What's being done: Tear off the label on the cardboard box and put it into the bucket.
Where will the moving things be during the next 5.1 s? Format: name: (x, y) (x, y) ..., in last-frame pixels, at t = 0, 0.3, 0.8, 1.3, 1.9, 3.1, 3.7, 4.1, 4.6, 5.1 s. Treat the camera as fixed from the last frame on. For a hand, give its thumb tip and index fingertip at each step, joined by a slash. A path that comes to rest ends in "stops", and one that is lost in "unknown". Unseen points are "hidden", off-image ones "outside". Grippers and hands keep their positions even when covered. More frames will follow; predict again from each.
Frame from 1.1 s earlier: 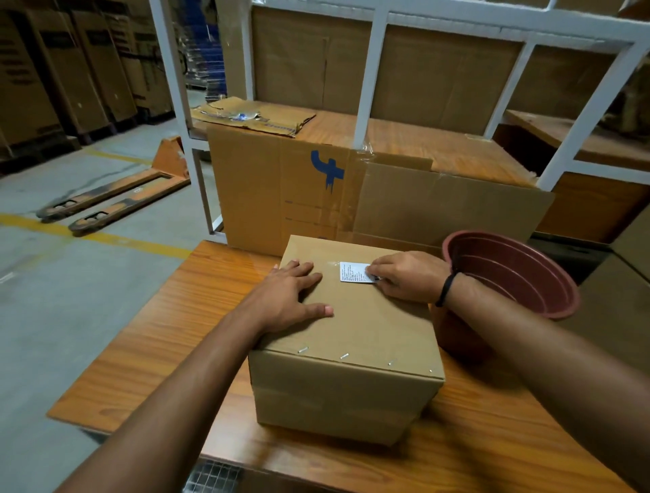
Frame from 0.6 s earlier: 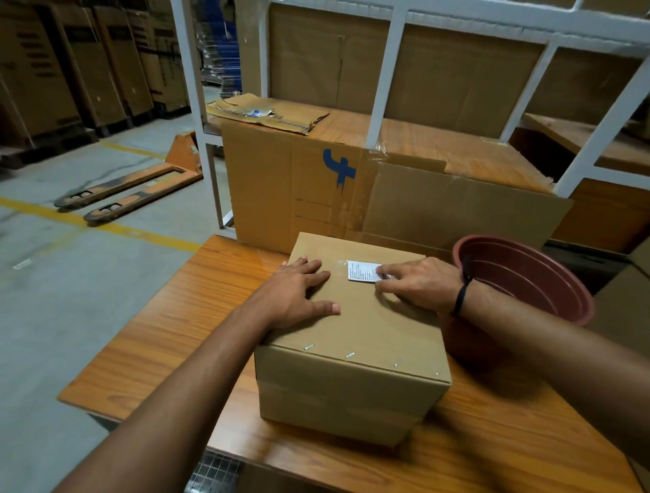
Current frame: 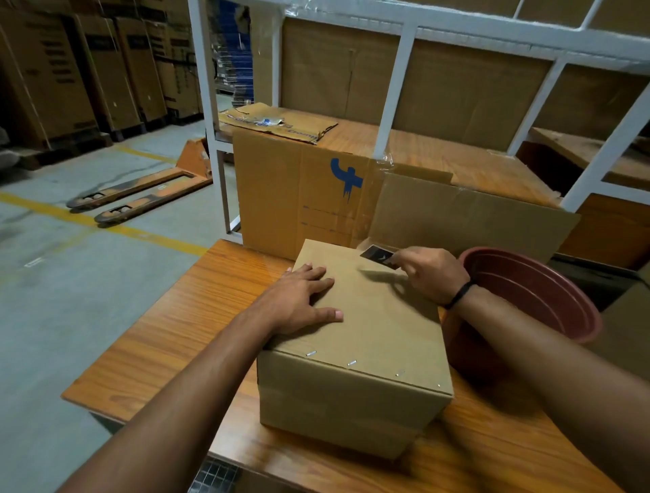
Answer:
plain brown cardboard box: (353, 349) (353, 349) (353, 349) (353, 349) (353, 349) (353, 343) (346, 348) (354, 340) (380, 339) (345, 368)
small white and navy barcode label: (381, 256) (432, 231) (406, 267) (464, 288) (491, 288) hidden hidden hidden hidden hidden
left hand: (341, 310)/(335, 273) (342, 309)/(334, 273) (418, 265)/(421, 271) (456, 279)/(459, 283) (443, 299)/(436, 278) (334, 321)/(320, 273) (298, 372)/(298, 306) (352, 345)/(349, 298) (315, 374)/(309, 310) (297, 393)/(285, 333)
right hand: (401, 259)/(393, 262) (442, 242)/(453, 229) (413, 293)/(410, 279) (478, 300)/(477, 290) (501, 300)/(501, 296) (391, 309)/(404, 287) (364, 347)/(383, 306) (407, 347)/(413, 313) (401, 373)/(442, 295) (400, 423)/(434, 362)

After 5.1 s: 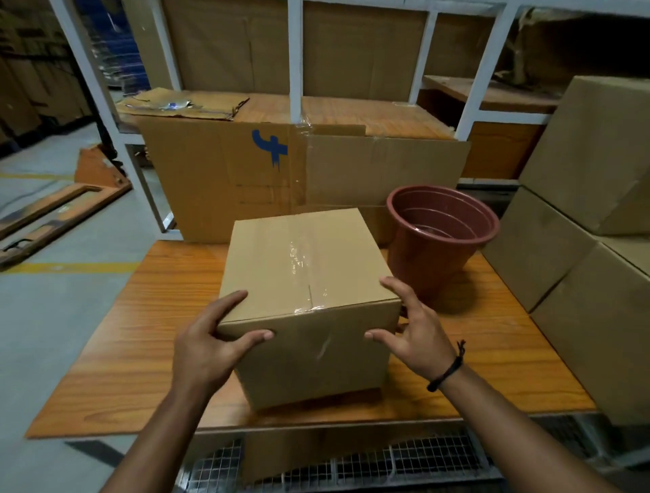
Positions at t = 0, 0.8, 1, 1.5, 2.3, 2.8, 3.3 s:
plain brown cardboard box: (310, 305) (403, 353) (457, 371) outside outside outside outside
left hand: (273, 334)/(249, 290) (370, 412)/(308, 338) (427, 446)/(358, 367) (620, 387)/(521, 276) outside outside outside
right hand: (365, 334)/(379, 276) (466, 377)/(478, 314) (528, 397)/(548, 332) outside outside outside outside

